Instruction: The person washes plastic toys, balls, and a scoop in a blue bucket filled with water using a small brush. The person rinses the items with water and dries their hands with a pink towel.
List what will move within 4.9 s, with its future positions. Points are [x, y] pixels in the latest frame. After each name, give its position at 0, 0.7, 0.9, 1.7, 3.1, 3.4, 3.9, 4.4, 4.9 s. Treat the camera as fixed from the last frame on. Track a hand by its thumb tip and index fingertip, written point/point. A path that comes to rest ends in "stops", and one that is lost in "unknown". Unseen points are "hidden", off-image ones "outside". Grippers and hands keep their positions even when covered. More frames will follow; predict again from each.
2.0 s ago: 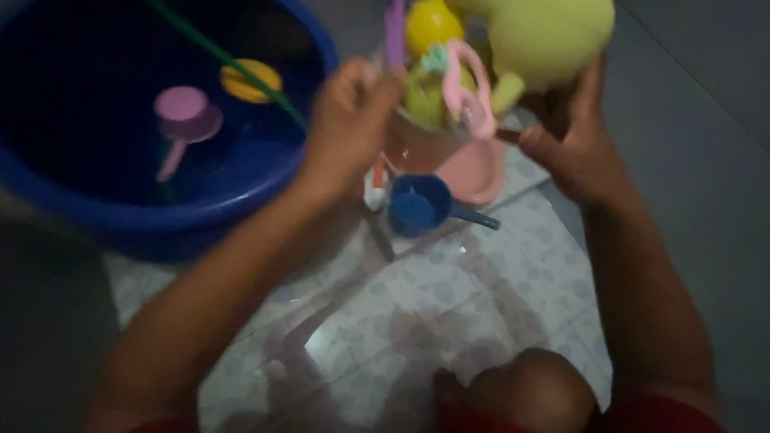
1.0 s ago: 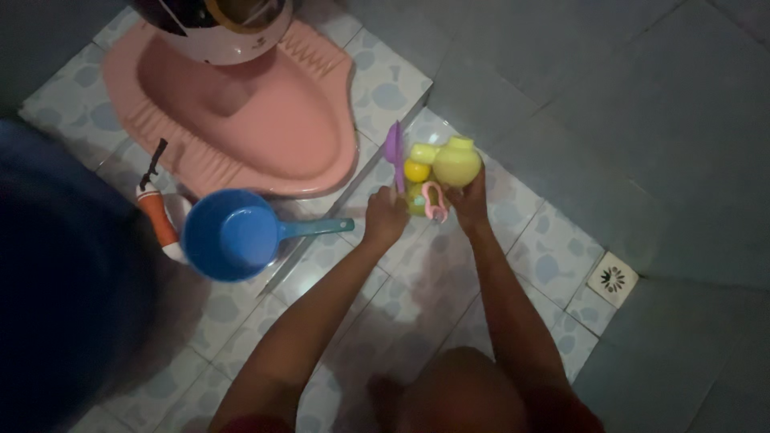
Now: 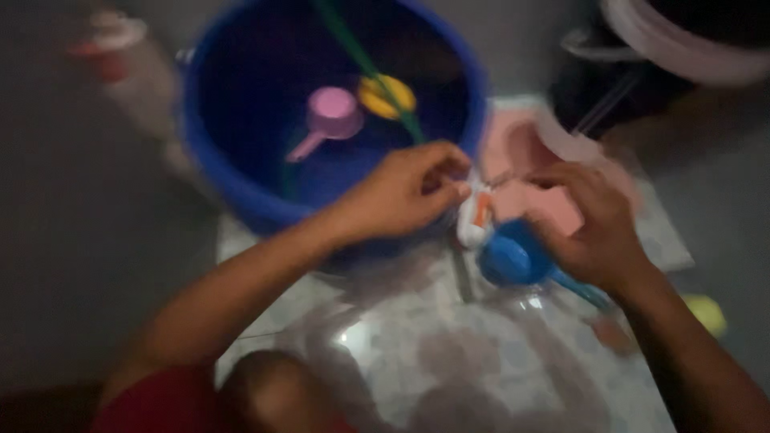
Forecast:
mint green lattice rattle ball: hidden [181, 97] [187, 91] outside [663, 370] [653, 364] [665, 393] stops
left hand: [464, 192]/[463, 169] [175, 81]/[165, 73] [201, 105]/[180, 77] [90, 15]/outside [622, 355]/[620, 323] [601, 348]/[607, 323] [554, 337]/[573, 302] [119, 136]/[107, 118] [133, 124]/[82, 108]
right hand: [530, 216]/[536, 178] [206, 197]/[206, 149] [198, 190]/[199, 144] [187, 155]/[198, 102] [643, 368]/[685, 371] [639, 369]/[680, 368] [669, 310]/[688, 298] [292, 238]/[285, 192] [236, 219]/[248, 168]

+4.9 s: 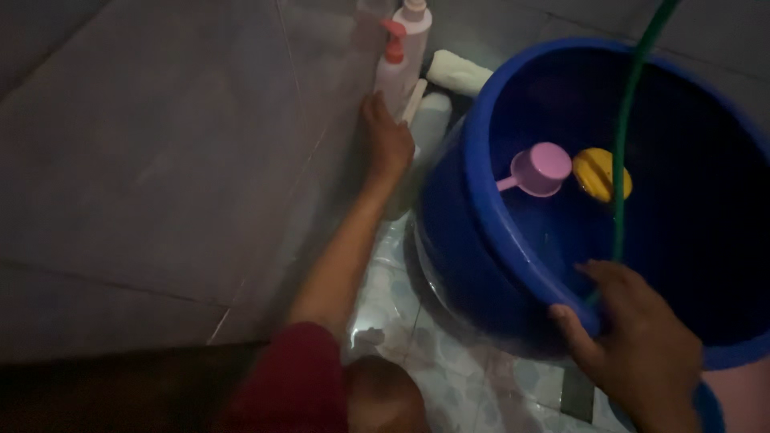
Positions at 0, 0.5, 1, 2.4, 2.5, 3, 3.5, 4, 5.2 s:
blue water dipper: [707, 409] [707, 409] [707, 409] [707, 409] [707, 409] [707, 409] outside outside [533, 210]
left hand: [404, 121]/[378, 90] [427, 109]/[428, 97] [428, 71]/[430, 55] outside outside outside outside outside outside
right hand: [550, 309]/[588, 268] [536, 300]/[575, 266] [538, 297]/[577, 266] outside outside outside outside outside [598, 216]/[606, 242]

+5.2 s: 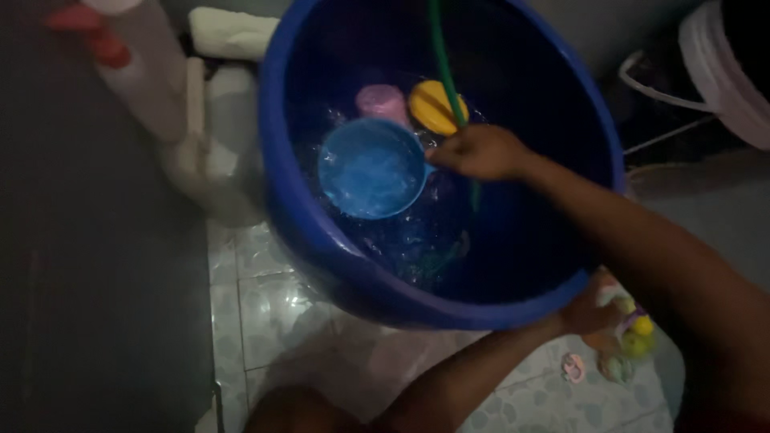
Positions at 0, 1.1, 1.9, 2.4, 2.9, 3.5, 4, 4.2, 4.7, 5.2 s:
pink ring toy: [574, 368] [574, 368] [579, 376] [553, 411] [478, 284] [484, 275] [478, 271] [474, 275] [480, 286] [514, 376]
blue water dipper: [372, 168] [624, 323] [573, 281] stops
orange and white scrub brush: [507, 238] [507, 238] [507, 238] [507, 238] [507, 238] [507, 238] [507, 238] [510, 219] [578, 217] [670, 428]
left hand: [629, 314]/[617, 285] [527, 356]/[524, 359] [619, 399]/[627, 388] [625, 423]/[614, 419] [525, 286]/[520, 274] [515, 268]/[512, 259] [502, 266]/[504, 259] [503, 267]/[499, 259] [521, 279]/[508, 262] [568, 402]/[563, 370]
right hand: [429, 156]/[451, 176] [679, 372]/[666, 375] [677, 380]/[668, 375] [729, 394]/[729, 395] [583, 256]/[568, 253] [581, 243]/[568, 240] [574, 235]/[554, 235] [524, 225]/[531, 219] [589, 240]/[613, 212] outside

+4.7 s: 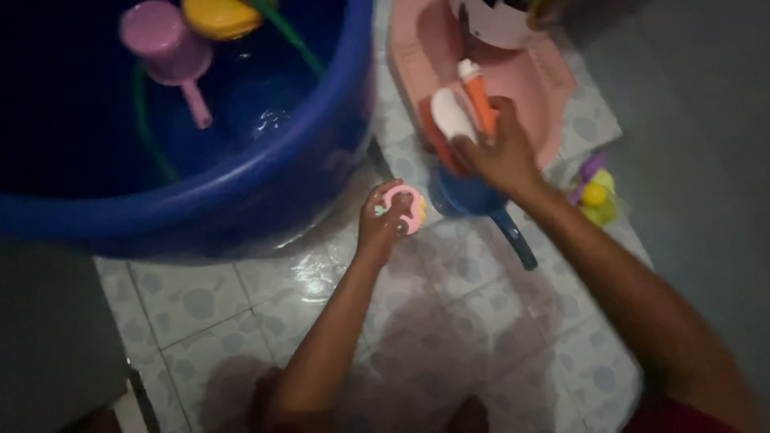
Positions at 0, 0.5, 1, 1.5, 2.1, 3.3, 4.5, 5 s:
pink ring toy: [403, 208] [499, 292] [565, 292] [541, 298] [531, 298] [544, 293] [545, 299] hidden
orange and white scrub brush: [464, 114] [603, 308] [581, 308] [585, 293] [586, 283] [630, 356] [652, 338] [637, 284]
left hand: [407, 198]/[399, 181] [489, 304]/[482, 276] [536, 293]/[547, 269] [514, 319]/[524, 273] [521, 317]/[519, 275] [532, 298]/[517, 278] [519, 288]/[521, 282] [538, 291]/[535, 287]
right hand: [463, 140]/[487, 101] [584, 320]/[621, 313] [568, 320]/[595, 307] [564, 305]/[596, 291] [552, 293]/[587, 273] [582, 359]/[604, 339] [575, 342]/[599, 318] [552, 290]/[586, 268]

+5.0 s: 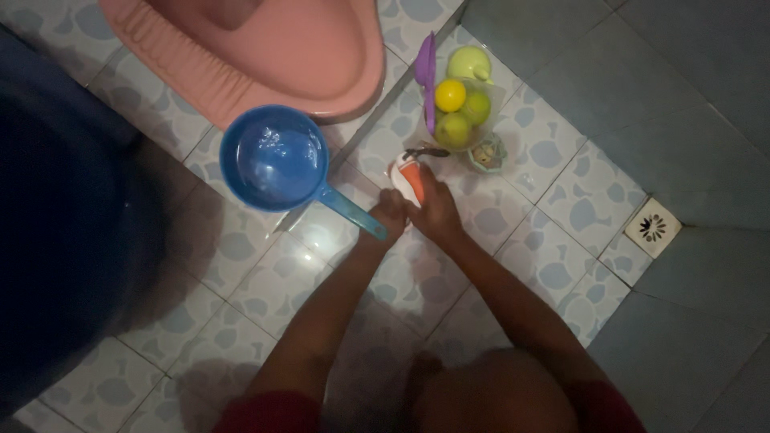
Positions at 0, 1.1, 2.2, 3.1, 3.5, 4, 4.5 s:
pink ring toy: hidden [379, 193] [179, 209] [178, 174] [200, 149] [199, 162] [197, 181]
purple plastic scoop: [426, 72] [426, 72] [426, 72] [426, 72] [426, 72] [426, 72] [415, 57]
orange and white scrub brush: [408, 180] [431, 251] outside stops
left hand: [403, 203]/[398, 201] [385, 198]/[377, 189] [164, 222]/[168, 202] [169, 180]/[176, 165] [184, 149]/[189, 149] [150, 98]/[145, 88] [384, 169]/[388, 157]
right hand: [402, 201]/[423, 162] [432, 261]/[437, 225] [241, 110]/[226, 116] [175, 129]/[161, 145] [196, 101]/[194, 108] [461, 73]/[459, 75] [420, 83]/[424, 71]

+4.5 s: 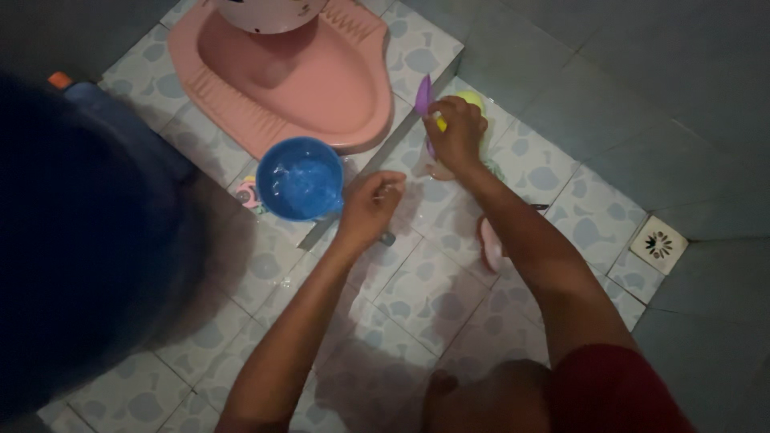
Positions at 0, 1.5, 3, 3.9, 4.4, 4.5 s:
purple plastic scoop: [425, 101] [408, 257] [419, 224] [424, 237] [411, 226] [398, 241]
orange and white scrub brush: [492, 243] [429, 254] [435, 249] [447, 229] [438, 248] [439, 241]
left hand: [397, 189]/[401, 180] [415, 265]/[411, 262] [403, 243]/[420, 234] [426, 252]/[420, 220] [405, 258]/[396, 232] [388, 265]/[378, 242]
right hand: [426, 120]/[429, 110] [429, 278]/[438, 237] [428, 276]/[443, 238] [441, 252]/[460, 213] [436, 267]/[445, 228] [436, 267]/[447, 233]

